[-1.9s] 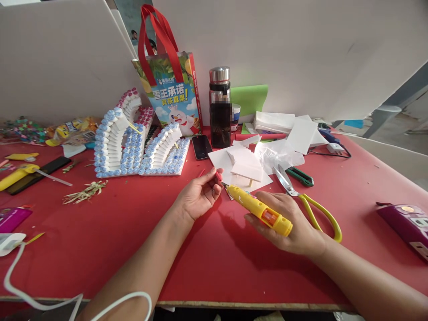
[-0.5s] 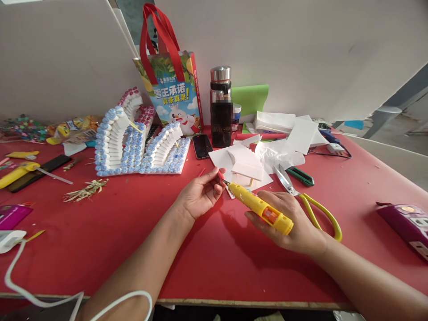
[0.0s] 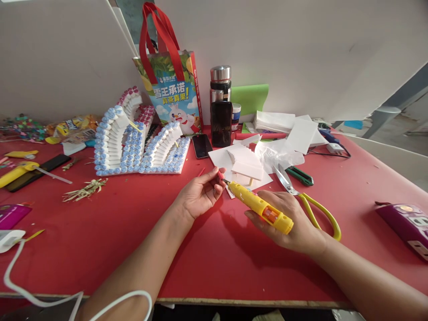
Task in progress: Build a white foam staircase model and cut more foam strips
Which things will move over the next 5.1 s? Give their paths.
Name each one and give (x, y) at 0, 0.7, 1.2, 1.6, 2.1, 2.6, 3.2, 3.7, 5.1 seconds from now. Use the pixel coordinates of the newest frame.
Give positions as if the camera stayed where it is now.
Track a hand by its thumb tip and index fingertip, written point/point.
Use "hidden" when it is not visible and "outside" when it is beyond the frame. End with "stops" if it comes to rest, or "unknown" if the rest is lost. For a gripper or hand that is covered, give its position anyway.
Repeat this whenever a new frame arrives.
yellow hot glue gun: (260, 208) (262, 205) (261, 208) (261, 207) (260, 207) (260, 207) (260, 208) (262, 206) (351, 183)
right hand: (249, 213)/(262, 217) (251, 211)/(262, 214) (251, 213)/(260, 214) (250, 214)/(262, 217) (249, 214)/(264, 218) (249, 215)/(265, 218) (249, 214)/(264, 218) (250, 212)/(262, 215) (333, 185)/(351, 207)

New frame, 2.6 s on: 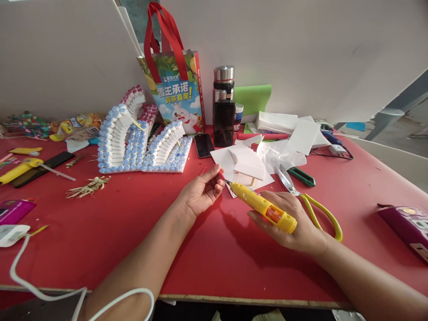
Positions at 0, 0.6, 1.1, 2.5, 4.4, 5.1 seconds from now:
yellow hot glue gun: (263, 207) (263, 207) (265, 205) (353, 184) (356, 191) (356, 191)
short red stick: (221, 177) (222, 177) (222, 175) (225, 173) (228, 179) (237, 181)
left hand: (218, 167)/(220, 172) (219, 167)/(221, 172) (217, 167)/(221, 170) (227, 168)/(226, 169) (232, 173)/(230, 175) (239, 178)/(239, 184)
right hand: (251, 214)/(267, 218) (252, 213)/(266, 218) (252, 212)/(264, 215) (335, 186)/(353, 209) unknown

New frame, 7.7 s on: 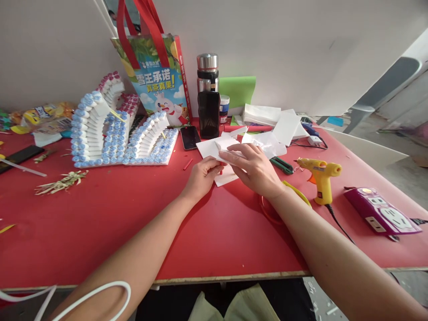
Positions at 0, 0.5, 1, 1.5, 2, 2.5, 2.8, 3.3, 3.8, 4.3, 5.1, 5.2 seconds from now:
short red stick: (221, 169) (221, 170) (222, 170) (221, 169) (221, 168) (221, 169) (220, 168) (221, 168) (220, 167) (221, 166) (236, 146) (236, 146)
white foam staircase model: (223, 155) (223, 155) (223, 155) (223, 155) (223, 155) (223, 155) (223, 155) (223, 155) (223, 155) (222, 157) (234, 145) (233, 145)
left hand: (223, 167)/(226, 171) (223, 167)/(226, 171) (222, 168)/(225, 170) (223, 167)/(225, 170) (225, 169)/(224, 169) (223, 169)/(224, 171) (221, 168)/(225, 171) (222, 168)/(224, 172) (224, 170)/(224, 169) (204, 159)/(200, 155) (210, 154)/(212, 143) (211, 154)/(212, 143)
right hand: (235, 163)/(220, 156) (235, 163)/(219, 157) (234, 164)/(218, 156) (235, 166)/(218, 157) (234, 166)/(217, 157) (232, 168)/(216, 156) (232, 168)/(216, 156) (232, 168)/(216, 157) (232, 169)/(216, 155) (239, 162)/(229, 147) (254, 141)/(252, 128) (254, 141)/(252, 129)

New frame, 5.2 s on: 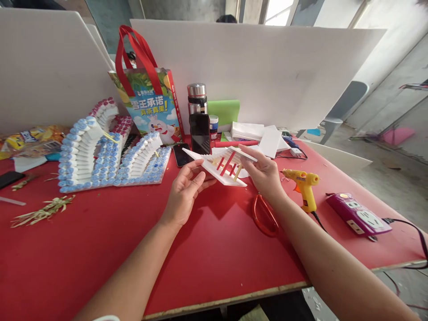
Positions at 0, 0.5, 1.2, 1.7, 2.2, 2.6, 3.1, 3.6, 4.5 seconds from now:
short red stick: (227, 164) (227, 164) (224, 164) (225, 165) (226, 165) (224, 168) (222, 170) (221, 171) (228, 168)
left hand: (205, 173)/(205, 162) (205, 173)/(205, 163) (204, 173)/(203, 166) (206, 175)/(204, 167) (208, 176)/(206, 168) (209, 177)/(205, 171) (207, 176)/(203, 172) (207, 176)/(202, 172) (213, 179)/(208, 168)
right hand: (243, 159)/(240, 147) (242, 160)/(240, 147) (238, 169)/(240, 144) (239, 168)/(241, 145) (240, 166)/(241, 153) (240, 169)/(237, 153) (242, 173)/(235, 154) stops

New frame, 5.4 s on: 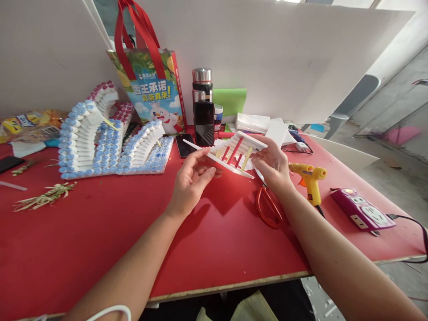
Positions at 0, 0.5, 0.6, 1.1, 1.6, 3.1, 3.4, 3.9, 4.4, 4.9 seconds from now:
short red stick: (235, 151) (228, 153) (228, 152) (225, 161) (223, 176) (221, 181) stops
white foam staircase model: (231, 155) (227, 156) (227, 155) (224, 161) (221, 171) stops
left hand: (217, 169)/(213, 151) (212, 166)/(208, 153) (211, 165)/(208, 153) (209, 165)/(207, 157) (208, 174)/(207, 169) (225, 164)/(212, 180) (219, 162)/(209, 178) (216, 166)/(214, 162) (222, 179)/(229, 162) (223, 180)/(230, 163)
right hand: (253, 160)/(250, 138) (253, 157)/(251, 140) (253, 157)/(251, 139) (247, 162)/(244, 144) (243, 173)/(233, 152) (260, 165)/(253, 163) (248, 182)/(248, 182) (236, 182)/(244, 181) (236, 181)/(246, 186) (236, 181)/(247, 187)

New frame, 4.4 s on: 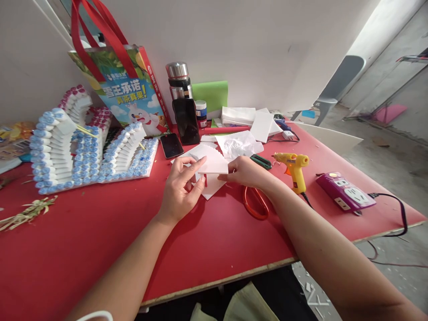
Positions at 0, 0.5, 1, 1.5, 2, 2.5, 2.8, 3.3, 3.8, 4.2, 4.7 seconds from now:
white foam staircase model: (208, 168) (208, 168) (207, 168) (207, 168) (207, 168) (207, 168) (207, 168) (210, 170) (201, 178) (200, 179) (186, 162)
left hand: (204, 178)/(208, 160) (204, 179)/(210, 161) (188, 173)/(200, 155) (193, 175)/(213, 165) (195, 176)/(211, 159) (173, 162)/(179, 156) (179, 165)/(178, 159) (182, 163)/(178, 161) (176, 160)/(174, 156) (174, 159)/(171, 154) (160, 154)/(157, 155)
right hand: (221, 178)/(232, 182) (221, 179)/(233, 183) (236, 159)/(232, 163) (234, 148)/(227, 149) (233, 153)/(226, 150) (229, 158)/(224, 159) (230, 157)/(225, 152) (232, 157)/(227, 158) (224, 151)/(231, 167) (214, 162)/(234, 172) (226, 153)/(223, 148)

